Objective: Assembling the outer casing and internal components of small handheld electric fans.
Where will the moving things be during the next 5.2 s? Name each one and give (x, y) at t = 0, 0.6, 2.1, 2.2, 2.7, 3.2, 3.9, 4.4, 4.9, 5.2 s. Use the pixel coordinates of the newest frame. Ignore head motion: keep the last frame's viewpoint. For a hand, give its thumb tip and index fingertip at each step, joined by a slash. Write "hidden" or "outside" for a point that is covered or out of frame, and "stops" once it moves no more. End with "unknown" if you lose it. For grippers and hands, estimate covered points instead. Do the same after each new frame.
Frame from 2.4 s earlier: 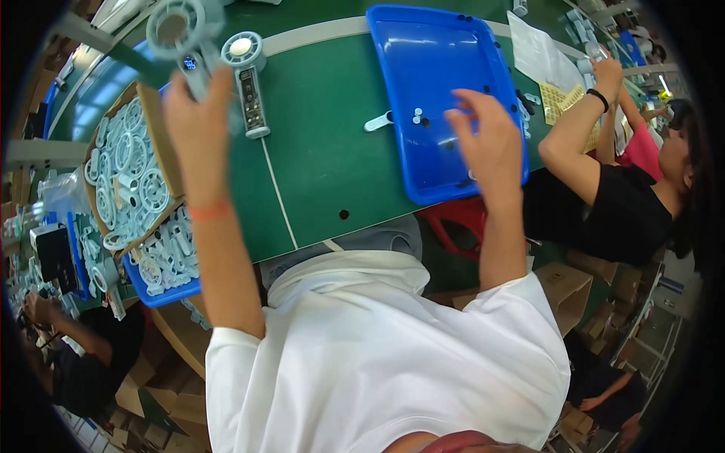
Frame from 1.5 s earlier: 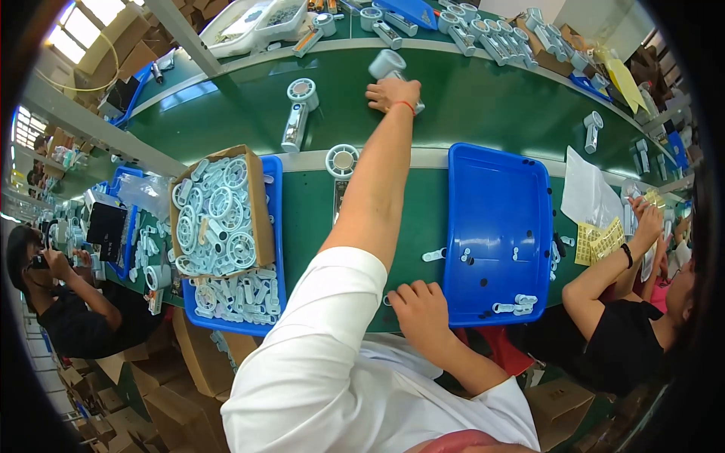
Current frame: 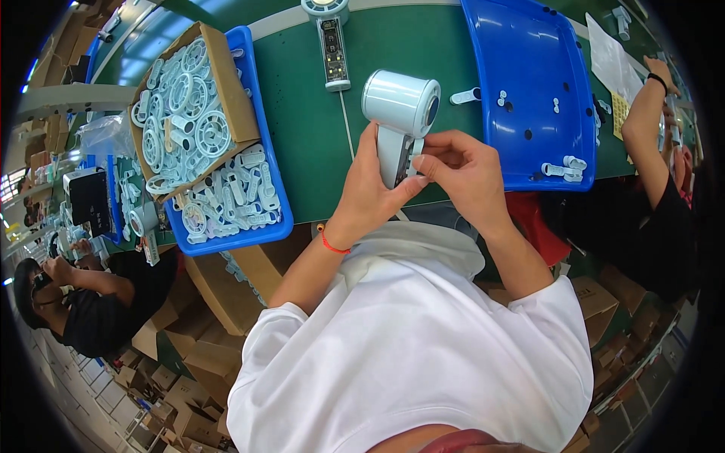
light blue handheld fan: (398, 130) (404, 130) (423, 136) (419, 123) (386, 145) (391, 148) (375, 118) outside outside outside
light blue handheld fan: (331, 40) (331, 40) (331, 40) (331, 40) (331, 40) (331, 40) (331, 40) (331, 40) (331, 40) (355, 29)
small light blue button cover: (416, 155) (417, 156) hidden hidden hidden hidden (380, 149) hidden hidden hidden
left hand: (426, 181)/(388, 116) (416, 175)/(388, 123) (362, 162)/(366, 159) (370, 186)/(376, 187) (390, 170)/(392, 129) (393, 167)/(376, 123) (411, 158)/(392, 116) outside (367, 32)/(320, 35) (377, 63)/(345, 45)
right hand: (417, 160)/(420, 143) (415, 160)/(423, 147) (392, 140)/(397, 126) (383, 144)/(384, 123) (419, 165)/(403, 124) (418, 169)/(408, 126) (406, 184)/(409, 131) (577, 161)/(570, 150) (536, 90)/(526, 65) (466, 123)/(441, 97)

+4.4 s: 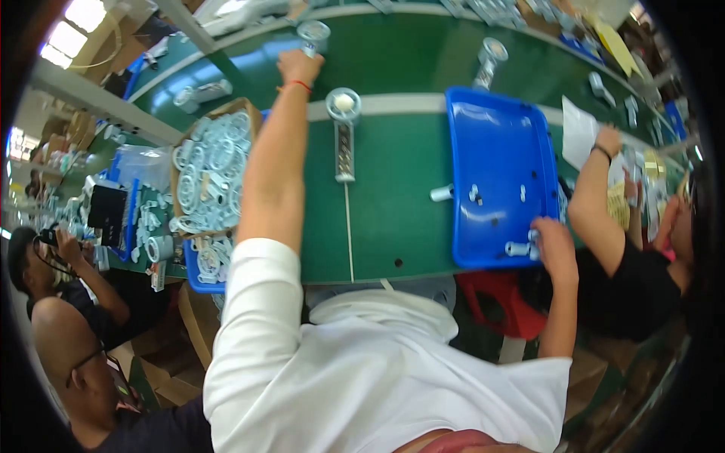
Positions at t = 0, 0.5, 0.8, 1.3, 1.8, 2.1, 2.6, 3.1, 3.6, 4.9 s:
light blue handheld fan: (310, 48) (510, 57) stops
light blue handheld fan: (344, 134) (344, 134) (364, 132) (367, 197) (382, 202) (385, 206) (392, 206) (398, 211) (425, 218) (388, 213)
small light blue button cover: hidden hidden (434, 209) (404, 226) (401, 225) (401, 228) (403, 229) (400, 232) hidden hidden
left hand: (331, 56)/(314, 61) (376, 132)/(341, 128) (380, 160)/(359, 142) (394, 238)/(365, 190) (406, 243)/(381, 201) (406, 245)/(380, 203) (400, 243)/(382, 205) (398, 242)/(395, 220) (376, 234)/(378, 227) (389, 232)/(394, 205)
right hand: (543, 237)/(537, 228) (506, 181)/(498, 160) (442, 211)/(424, 190) (404, 231)/(400, 204) (401, 230)/(404, 211) (402, 230)/(406, 216) (400, 230)/(409, 224) (398, 229)/(401, 208) (396, 217)/(403, 202) (410, 233)/(405, 201)

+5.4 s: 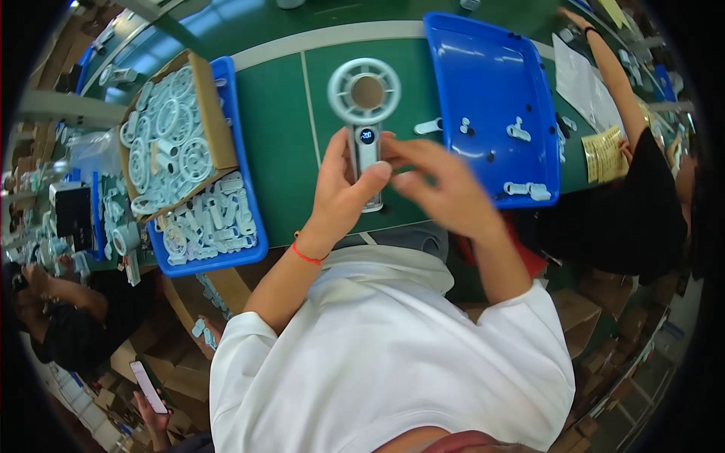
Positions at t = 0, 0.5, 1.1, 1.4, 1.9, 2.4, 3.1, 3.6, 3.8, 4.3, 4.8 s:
light blue handheld fan: (366, 129) (310, 0) outside stops
light blue handheld fan: (189, 30) (189, 30) outside outside (343, 147) (365, 141) (368, 146) stops
small light blue button cover: (367, 147) (313, 11) hidden hidden hidden hidden hidden hidden hidden hidden hidden
small light blue button cover: hidden hidden (483, 168) (479, 162) (405, 162) (384, 168) stops
left hand: (391, 166)/(374, 126) (328, 21)/(301, 19) outside outside (369, 179)/(349, 146) (395, 192)/(356, 134) (392, 191)/(351, 140) (392, 190)/(352, 136) (390, 190)/(354, 136) (382, 188)/(365, 154) (394, 186)/(374, 157)
right hand: (416, 162)/(407, 131) (523, 138)/(515, 117) (481, 171)/(480, 150) (481, 166)/(477, 140) (408, 165)/(400, 139) (386, 175)/(388, 155) (389, 174)/(390, 157) (388, 172)/(391, 160) (387, 172)/(393, 160) (376, 176)/(384, 157) (386, 146)/(377, 136)

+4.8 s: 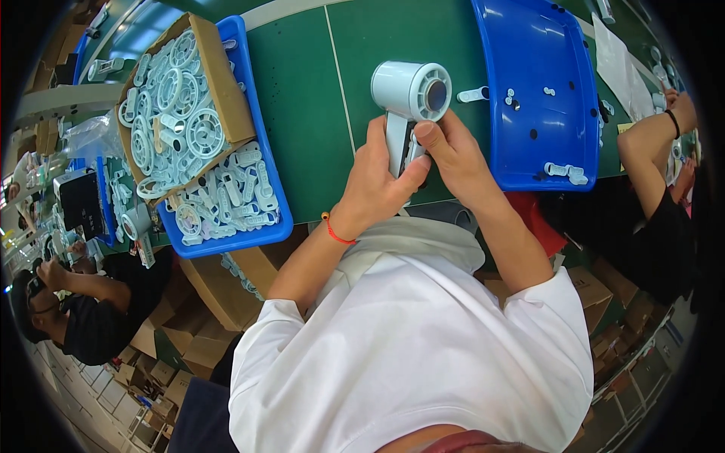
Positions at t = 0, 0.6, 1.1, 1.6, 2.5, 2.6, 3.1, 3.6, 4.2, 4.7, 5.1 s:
light blue handheld fan: (406, 119) (418, 126) (423, 122) (459, 110) (432, 130) (443, 125) (408, 129) (403, 109) (390, 125) (395, 123) (399, 126)
light blue handheld fan: (127, 17) (127, 17) (127, 17) (127, 17) (313, 21) (304, 44) stops
small light blue button cover: (415, 145) (419, 149) (426, 153) hidden hidden hidden (429, 152) (436, 128) (435, 143) (423, 151) (418, 156)
left hand: (426, 162)/(402, 128) (427, 166)/(419, 140) (430, 172)/(416, 134) (386, 108)/(383, 67) (366, 64)/(351, 43) (377, 84)/(360, 42) (425, 175)/(407, 140) (423, 155)/(394, 117) (407, 170)/(400, 127) (427, 175)/(395, 129) (427, 178)/(394, 135)
right hand: (420, 119)/(405, 104) (426, 142)/(407, 131) (438, 146)/(408, 130) (423, 140)/(426, 108) (437, 156)/(427, 122) (460, 131)/(432, 107) (436, 134)/(428, 138) (437, 126)/(442, 106) (436, 146)/(431, 115) (430, 149)/(428, 129) (419, 153)/(425, 144)

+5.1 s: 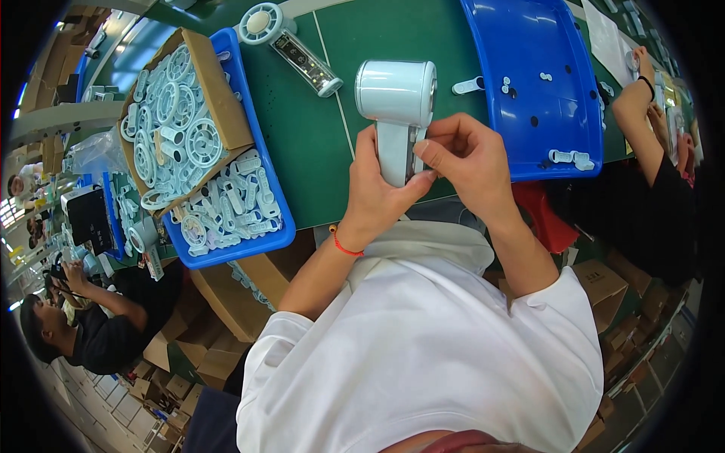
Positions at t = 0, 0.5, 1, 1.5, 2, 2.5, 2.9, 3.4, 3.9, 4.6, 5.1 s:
light blue handheld fan: (397, 122) (403, 122) (406, 126) (456, 116) (365, 139) (392, 157) (394, 155) (397, 153) (398, 151) (434, 94) outside
small light blue button cover: (418, 151) (422, 151) (422, 157) hidden hidden hidden hidden hidden hidden (437, 122) hidden
left hand: (429, 173)/(393, 132) (430, 177)/(400, 135) (429, 172)/(402, 141) (414, 179)/(392, 138) (427, 222)/(425, 228) (402, 170)/(398, 134) (402, 171)/(399, 136) (404, 167)/(397, 135) (406, 169)/(397, 136) (454, 142)/(423, 93) outside
right hand: (418, 147)/(425, 138) (424, 151)/(433, 145) (420, 155)/(431, 158) (411, 150)/(416, 114) (384, 148)/(377, 108) (430, 165)/(407, 127) (428, 164)/(405, 127) (430, 166)/(407, 131) (431, 162)/(412, 131) (452, 146)/(442, 125) (555, 159)/(552, 148)

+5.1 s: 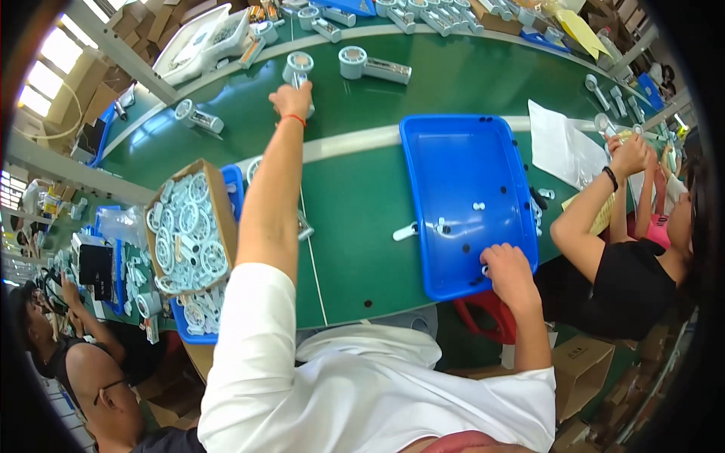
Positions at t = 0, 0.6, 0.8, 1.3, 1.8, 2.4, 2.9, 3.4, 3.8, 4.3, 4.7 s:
light blue handheld fan: (299, 82) (313, 69) (313, 69) (313, 69) hidden hidden hidden hidden hidden hidden hidden
light blue handheld fan: (374, 67) (383, 60) (371, 39) (327, 244) (358, 246) (368, 245) (369, 246) (388, 249) (370, 254) (358, 262) (358, 262)
small light blue button cover: (487, 271) (484, 253) (463, 227) (378, 267) (370, 270) (377, 271) (374, 272) hidden hidden hidden hidden
left hand: (313, 82)/(297, 89) (404, 58)/(401, 61) (375, 53)/(365, 44) (354, 281)/(330, 250) (378, 291)/(340, 240) (378, 285)/(349, 238) (378, 285)/(350, 242) (374, 292)/(344, 239) (356, 318)/(362, 317) (356, 287)/(357, 257) (355, 283)/(355, 258)
right hand: (494, 271)/(490, 263) (483, 257)/(479, 249) (464, 234)/(453, 219) (382, 274)/(373, 246) (372, 273)/(374, 253) (377, 272)/(382, 259) (374, 272)/(383, 261) (365, 278)/(363, 249) (349, 267)/(350, 244) (377, 285)/(363, 254) (377, 280)/(364, 255)

